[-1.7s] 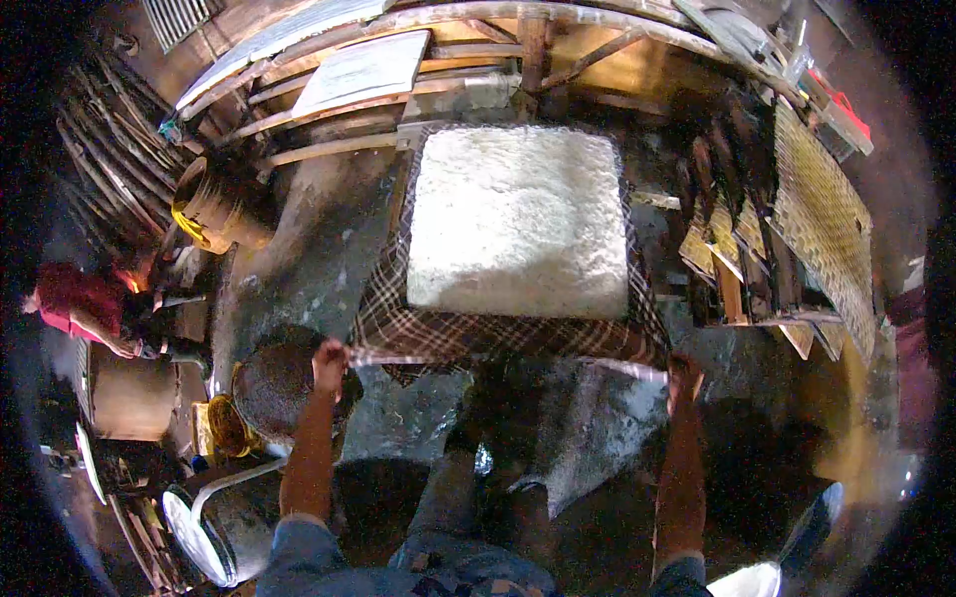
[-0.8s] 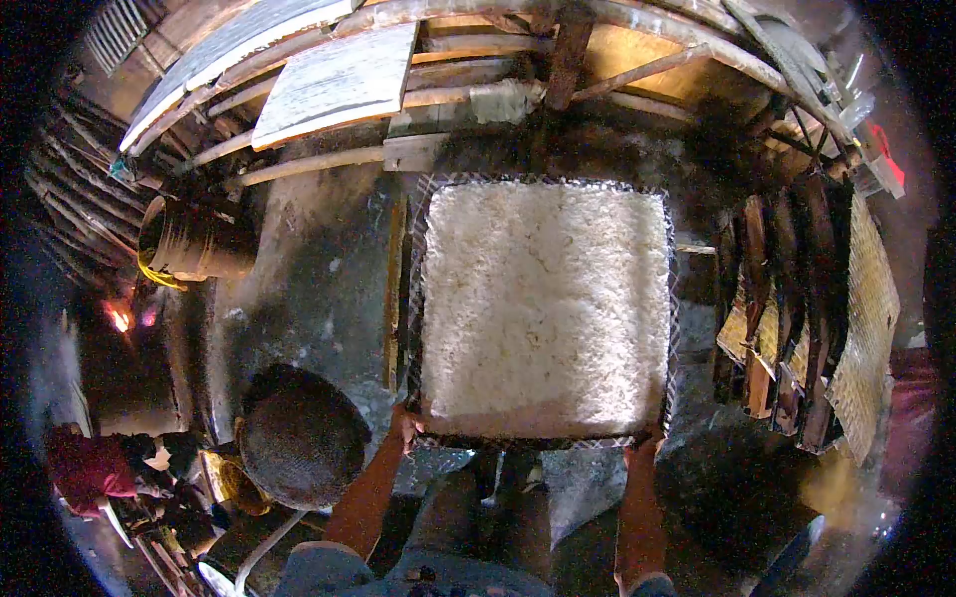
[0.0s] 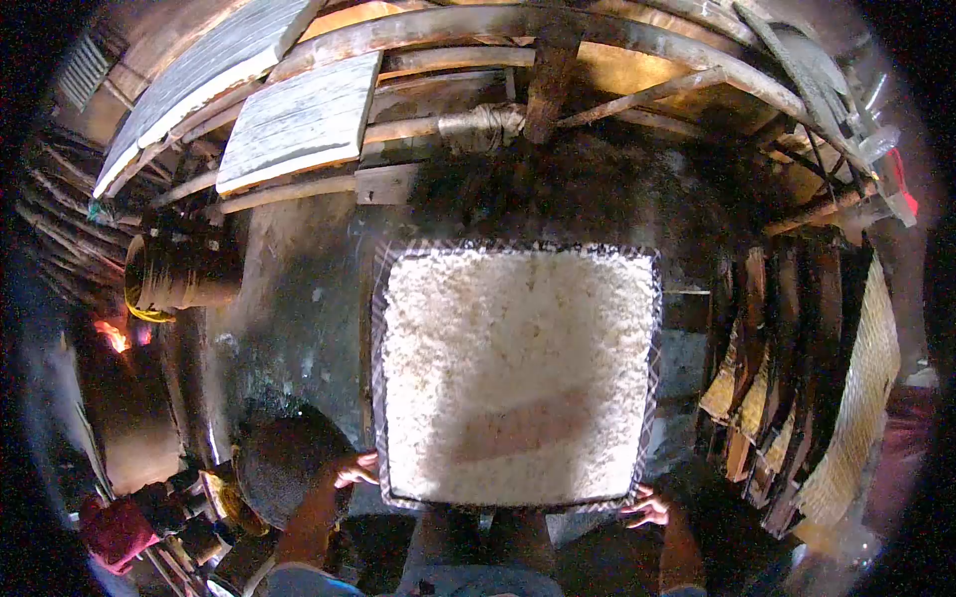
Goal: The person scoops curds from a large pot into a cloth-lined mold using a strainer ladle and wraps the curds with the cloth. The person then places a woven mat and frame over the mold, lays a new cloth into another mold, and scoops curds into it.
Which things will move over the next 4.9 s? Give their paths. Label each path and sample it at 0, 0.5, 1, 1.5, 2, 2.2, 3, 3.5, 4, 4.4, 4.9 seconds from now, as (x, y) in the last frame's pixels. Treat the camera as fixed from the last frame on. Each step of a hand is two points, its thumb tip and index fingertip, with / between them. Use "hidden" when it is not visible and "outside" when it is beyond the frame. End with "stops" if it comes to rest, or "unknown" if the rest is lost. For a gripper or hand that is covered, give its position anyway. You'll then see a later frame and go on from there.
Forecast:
brown plaid cloth: (515, 504) (515, 261) (525, 245) (513, 252) (515, 506) (515, 500) (512, 499) (511, 492) (474, 478) (529, 488) (529, 488)
left hand: (377, 459)/(384, 454) (382, 269)/(384, 268) (353, 234)/(359, 231) (367, 301)/(358, 294) (389, 476)/(395, 465) (387, 471)/(393, 457) (392, 460)/(396, 458) (392, 463)/(403, 455) (364, 495)/(365, 481) outside outside
right hand: (652, 471)/(652, 462) (648, 282)/(647, 269) (696, 247)/(698, 231) (677, 306)/(675, 295) (627, 500)/(630, 484) (624, 506)/(621, 490) (616, 508)/(623, 493) outside outside outside outside

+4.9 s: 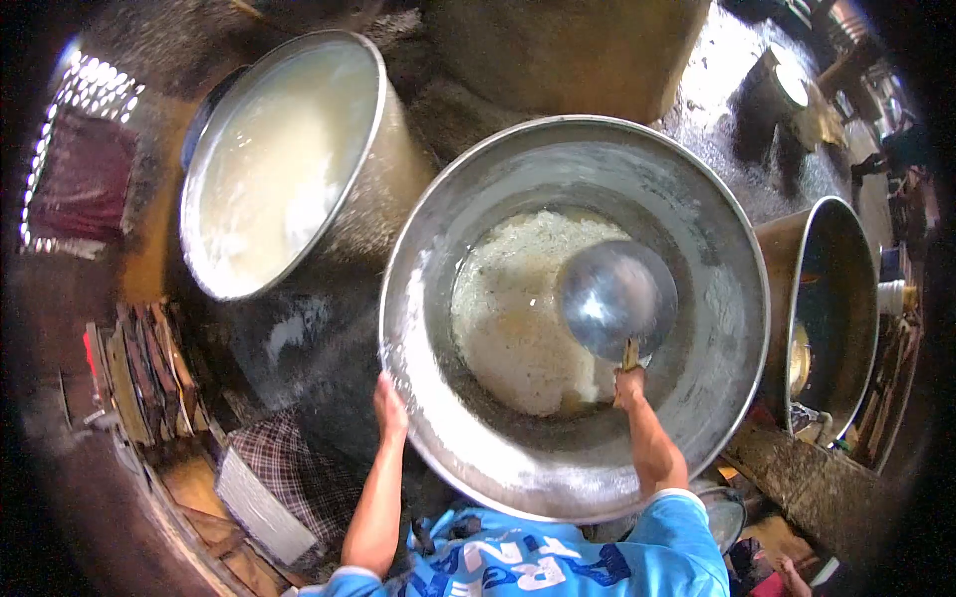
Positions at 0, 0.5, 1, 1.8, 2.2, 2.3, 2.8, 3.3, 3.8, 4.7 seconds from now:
metal ladle with wooden handle: (615, 300) (555, 300) (496, 303) (434, 397) (285, 470) (276, 474) (265, 516) (258, 524) (237, 511) (573, 332)
left hand: (382, 375)/(395, 371) (367, 400)/(369, 399) (377, 400)/(379, 402) (333, 488)/(341, 479) (326, 555)/(336, 550) (319, 558)/(330, 553) (312, 549)/(323, 539) (323, 541)/(334, 533) (314, 550)/(327, 540) (366, 339)/(379, 337)
right hand: (615, 370)/(621, 371) (555, 347)/(564, 348) (515, 353)/(517, 341) (533, 475)/(540, 472) (333, 512)/(331, 506) (314, 503)/(312, 500) (287, 526)/(289, 523) (275, 531)/(279, 531) (244, 508)/(252, 514) (531, 390)/(533, 394)

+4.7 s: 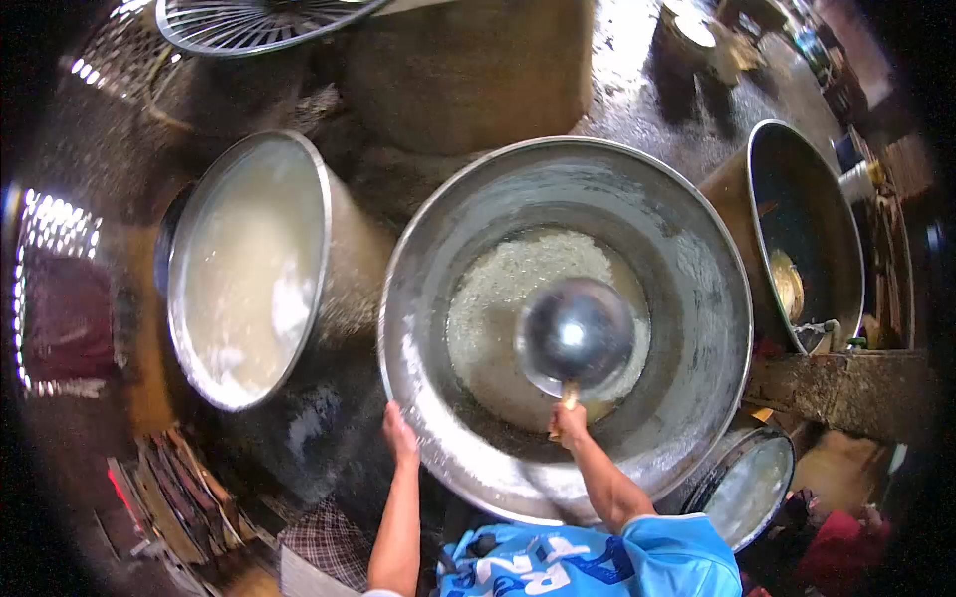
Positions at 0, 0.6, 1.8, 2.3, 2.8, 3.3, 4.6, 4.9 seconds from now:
metal ladle with wooden handle: (575, 337) (554, 282) (425, 419) (319, 563) outside outside (285, 405) (596, 353)
left hand: (390, 404)/(401, 400) (376, 424)/(373, 430) (383, 538)/(387, 530) outside outside outside (378, 485)/(377, 471) (405, 421)/(417, 411)
right hand: (555, 403)/(558, 406) (556, 328)/(560, 328) (541, 462)/(544, 455) (359, 578)/(361, 572) outside outside (367, 476)/(374, 464) (571, 410)/(572, 411)

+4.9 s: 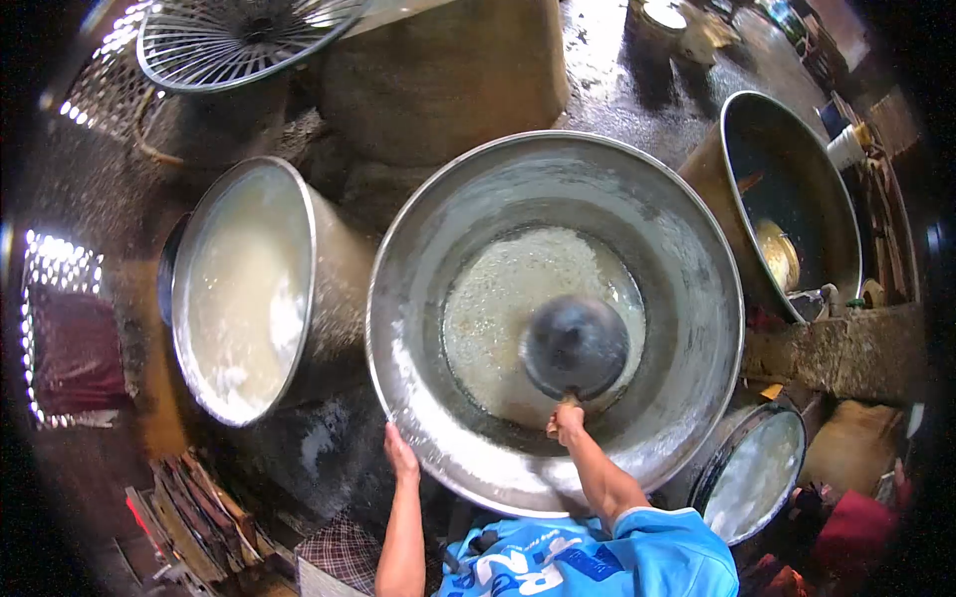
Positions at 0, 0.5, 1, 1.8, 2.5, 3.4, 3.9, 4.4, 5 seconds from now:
metal ladle with wooden handle: (574, 348) (584, 279) (537, 258) (320, 545) outside outside (279, 554) hidden hidden
left hand: (387, 425)/(398, 416) (384, 434)/(388, 433) (388, 425)/(399, 426) (416, 575)/(422, 572) outside outside (432, 583)/(440, 582) (395, 560)/(402, 557) (407, 564)/(410, 557)
right hand: (554, 406)/(554, 407) (570, 321)/(572, 324) (543, 318)/(545, 319) (378, 555)/(381, 555) outside (311, 588)/(307, 585) (297, 540)/(284, 533) (371, 464)/(360, 441) (351, 546)/(355, 534)

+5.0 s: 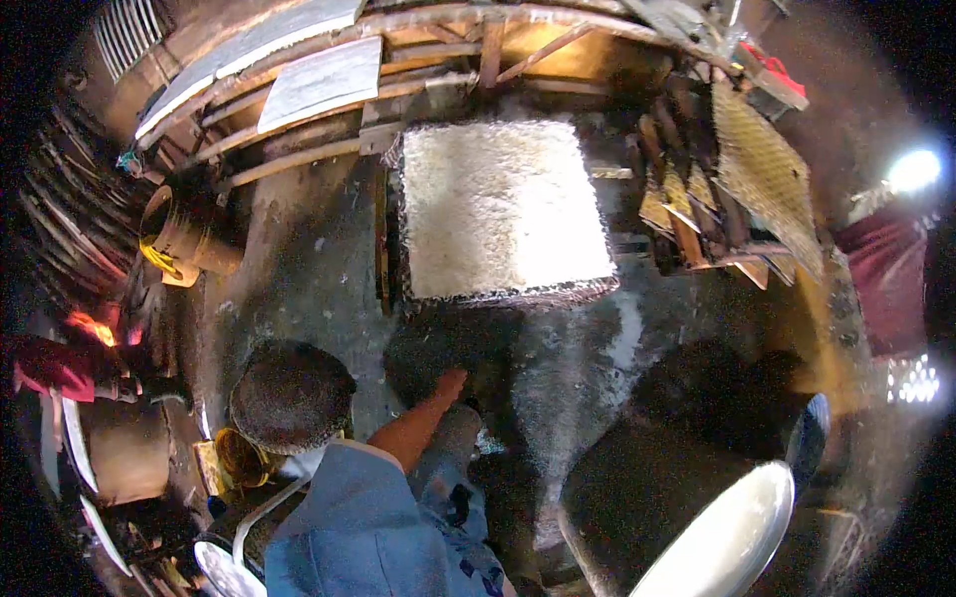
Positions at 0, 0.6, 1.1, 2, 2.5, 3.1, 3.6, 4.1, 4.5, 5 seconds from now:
brown plaid cloth: (511, 298) (513, 344) (495, 326) (529, 255) (503, 216) (503, 219) (508, 224) (506, 216) (508, 212) (504, 182)
left hand: (465, 372)/(467, 375) (470, 322)/(478, 321) (440, 340)/(451, 332) (323, 258)/(316, 243) (370, 175)/(368, 174) (373, 153)/(373, 152) (436, 143)/(432, 147) (443, 128)/(435, 133) (443, 127)/(439, 128) (420, 94)/(416, 92)
right hand: (536, 498)/(539, 488) (550, 353)/(546, 355) (542, 326)/(534, 324) (711, 243)/(710, 233) (628, 156)/(628, 155) (590, 131)/(590, 128) (542, 121)/(543, 130) (536, 120)/(536, 125) (527, 114)/(533, 117) (566, 105)/(565, 96)

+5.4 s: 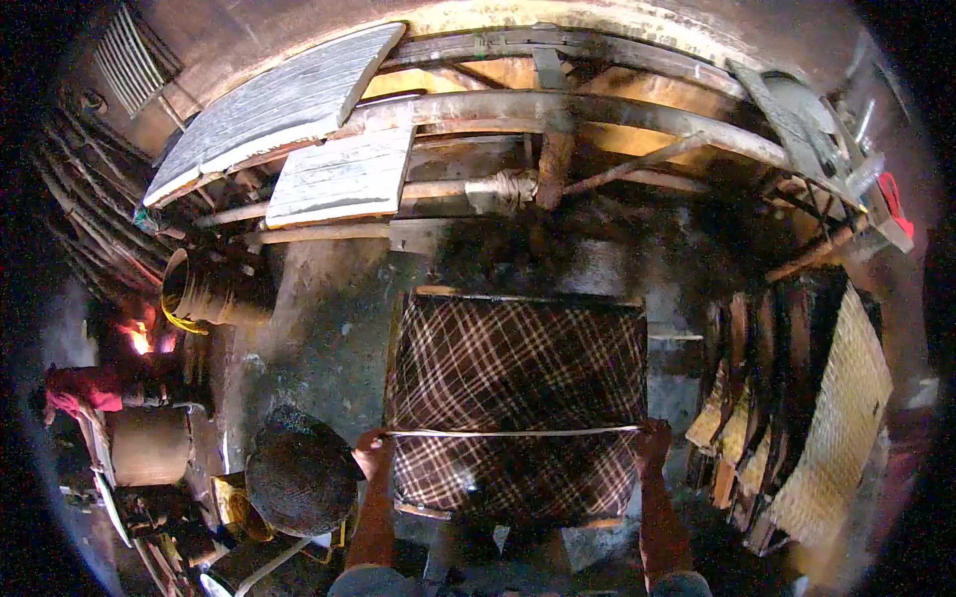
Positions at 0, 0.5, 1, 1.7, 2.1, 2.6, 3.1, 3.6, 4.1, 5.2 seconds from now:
brown plaid cloth: (517, 403) (520, 404) (416, 396) (416, 396) (416, 396) (416, 396) (594, 435) (595, 418) (628, 401) (428, 410)
woven bamboo mat: (836, 421) (836, 421) (836, 421) (659, 415) (509, 417) (518, 408) (514, 399) stops
left hand: (382, 436)/(379, 431) (383, 478)/(381, 477) (656, 489)/(654, 483) (510, 573)/(505, 565) (415, 492)/(406, 488) (414, 492)/(385, 489) (597, 378)/(596, 366) (658, 376)/(657, 353) (651, 352)/(664, 333) (395, 462)/(402, 461)
right hand: (644, 427)/(649, 421) (634, 492)/(640, 489) (642, 544)/(639, 540) (744, 534)/(755, 514) (624, 517)/(615, 505) (625, 513)/(629, 508) (633, 464)/(625, 464) (670, 458)/(660, 452) (628, 475)/(645, 463) (393, 345)/(401, 335)

